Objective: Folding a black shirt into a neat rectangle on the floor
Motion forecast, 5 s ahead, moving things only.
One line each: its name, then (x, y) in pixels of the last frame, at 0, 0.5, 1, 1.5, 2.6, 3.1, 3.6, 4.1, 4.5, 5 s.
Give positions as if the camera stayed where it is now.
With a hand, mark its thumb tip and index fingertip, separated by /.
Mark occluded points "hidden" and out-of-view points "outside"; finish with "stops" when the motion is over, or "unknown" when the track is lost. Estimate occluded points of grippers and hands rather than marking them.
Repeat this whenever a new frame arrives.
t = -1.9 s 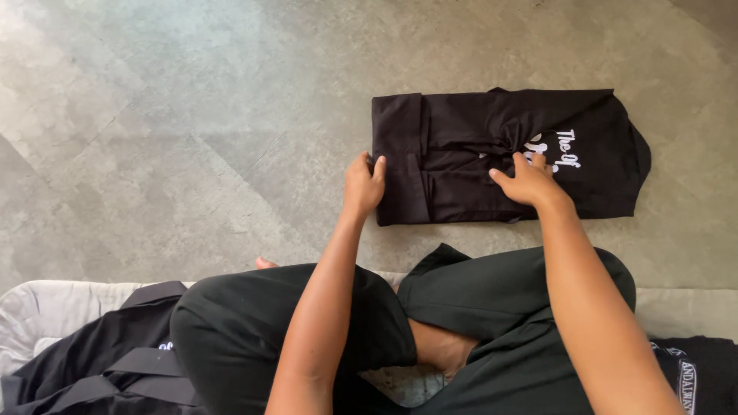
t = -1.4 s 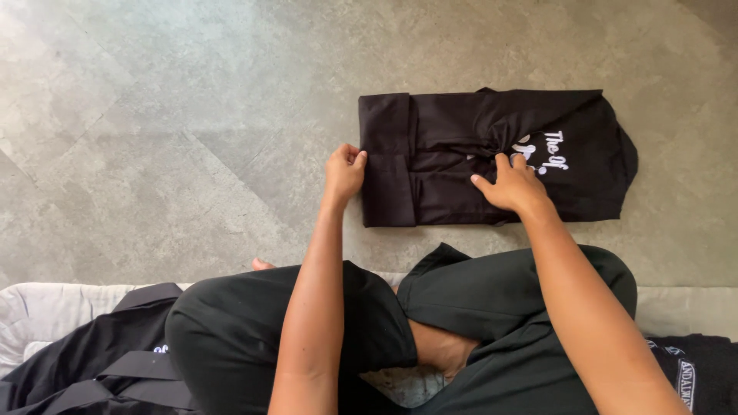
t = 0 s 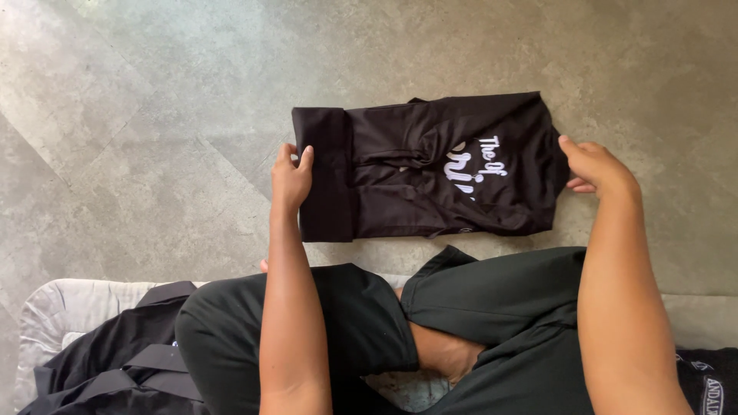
black collared shirt with white lettering: (429, 167) (429, 167) (443, 165) (450, 161) (483, 162) (431, 157) (422, 198) (428, 199) (430, 193) (430, 187)
left hand: (309, 148)/(303, 158) (340, 149)/(329, 144) (407, 145)/(401, 125) (485, 141)/(489, 133) (448, 137)/(440, 102) (377, 194)/(363, 171) (374, 232)/(357, 222) (360, 175)/(346, 153) (370, 164)/(361, 150) (368, 148)/(361, 141)
right hand: (563, 135)/(569, 153) (547, 132)/(551, 156) (536, 148)/(540, 154) (532, 153)/(535, 154) (440, 225)/(444, 228) (461, 197)/(473, 177) (454, 228)/(465, 211) (476, 166)/(502, 132) (478, 158)/(487, 145) (478, 146)/(493, 134)

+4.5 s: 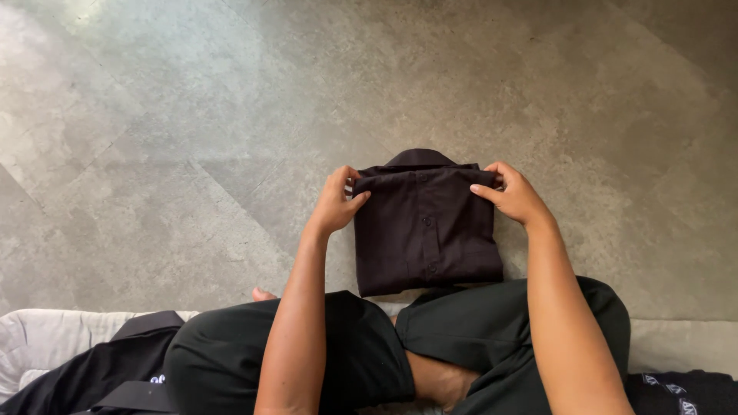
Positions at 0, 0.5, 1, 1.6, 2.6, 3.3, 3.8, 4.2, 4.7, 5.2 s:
left hand: (369, 196)/(361, 182) (369, 181)/(362, 173) (366, 177)/(356, 172) (421, 209)/(410, 176) (428, 217)/(417, 176) (427, 217)/(419, 181) (427, 216)/(419, 179) (422, 224)/(417, 185) (420, 288)/(419, 241) (426, 296)/(423, 248)
right hand: (474, 193)/(481, 181) (474, 182)/(487, 171) (478, 181)/(485, 162) (421, 199)/(419, 171) (421, 201)/(428, 169) unknown

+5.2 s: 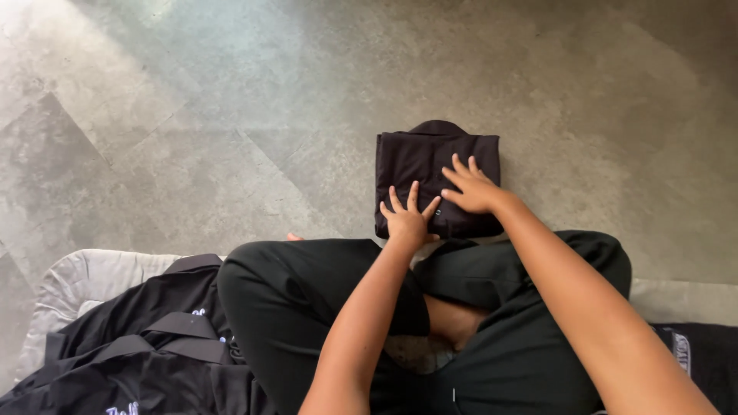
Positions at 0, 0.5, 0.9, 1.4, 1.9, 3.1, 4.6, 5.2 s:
black collared shirt with white lettering: (437, 182) (437, 182) (443, 178) (449, 171) (437, 155) (454, 159) (465, 160) (477, 161)
left hand: (438, 240)/(436, 199) (416, 222)/(400, 204) (426, 220)/(395, 206) (416, 205)/(390, 198) (436, 195)/(421, 165) (414, 165)/(403, 169) (412, 162)/(421, 174) (418, 164)/(422, 171)
right hand: (443, 193)/(444, 170) (462, 237)/(465, 211) (458, 242)/(466, 220) (453, 241)/(463, 213) (446, 205)/(454, 191) (413, 235)/(424, 174) (415, 205)/(438, 155) (455, 167)/(467, 145)

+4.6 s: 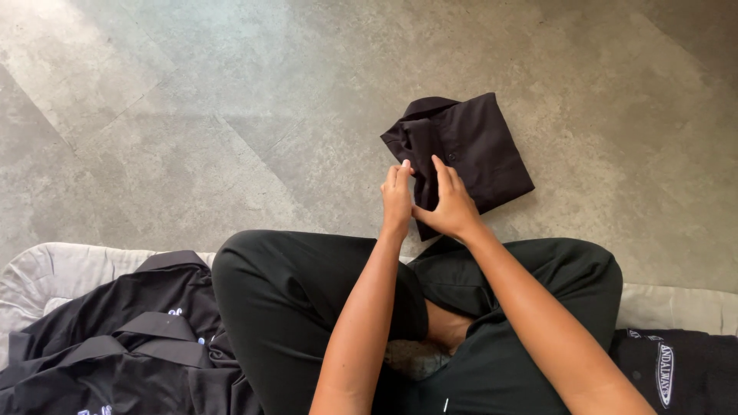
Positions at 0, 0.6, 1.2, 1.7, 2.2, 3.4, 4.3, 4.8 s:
black collared shirt with white lettering: (461, 161) (474, 161) (448, 157) (440, 174) (439, 179) (434, 172) stops
left hand: (406, 164)/(414, 176) (412, 166)/(416, 172) (390, 159)/(404, 168) (380, 163)/(373, 174) (414, 174)/(390, 181) (372, 149)/(371, 152) (416, 162)/(382, 140) (418, 161)/(416, 138)
right hand: (407, 209)/(434, 156) (451, 168)/(464, 145) (466, 153)/(465, 141) (493, 156)/(507, 158) (478, 169)/(493, 167) (482, 153)/(500, 152) (448, 161)/(467, 144) (427, 157)/(430, 142)

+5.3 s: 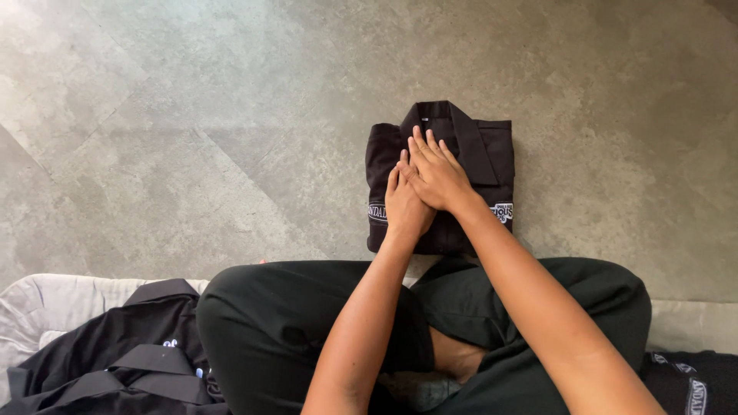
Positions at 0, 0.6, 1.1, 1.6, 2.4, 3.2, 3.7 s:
left hand: (431, 185)/(423, 157) (437, 188)/(423, 174) (446, 216)/(422, 186) (449, 220)/(425, 190) (426, 224)/(408, 226) (368, 183)/(357, 184) (384, 167)/(373, 186)
right hand: (400, 167)/(410, 140) (388, 141)/(408, 121) (389, 149)/(408, 123) (405, 185)/(417, 158) (406, 180)/(419, 168) (414, 188)/(420, 171) (528, 169)/(529, 174)

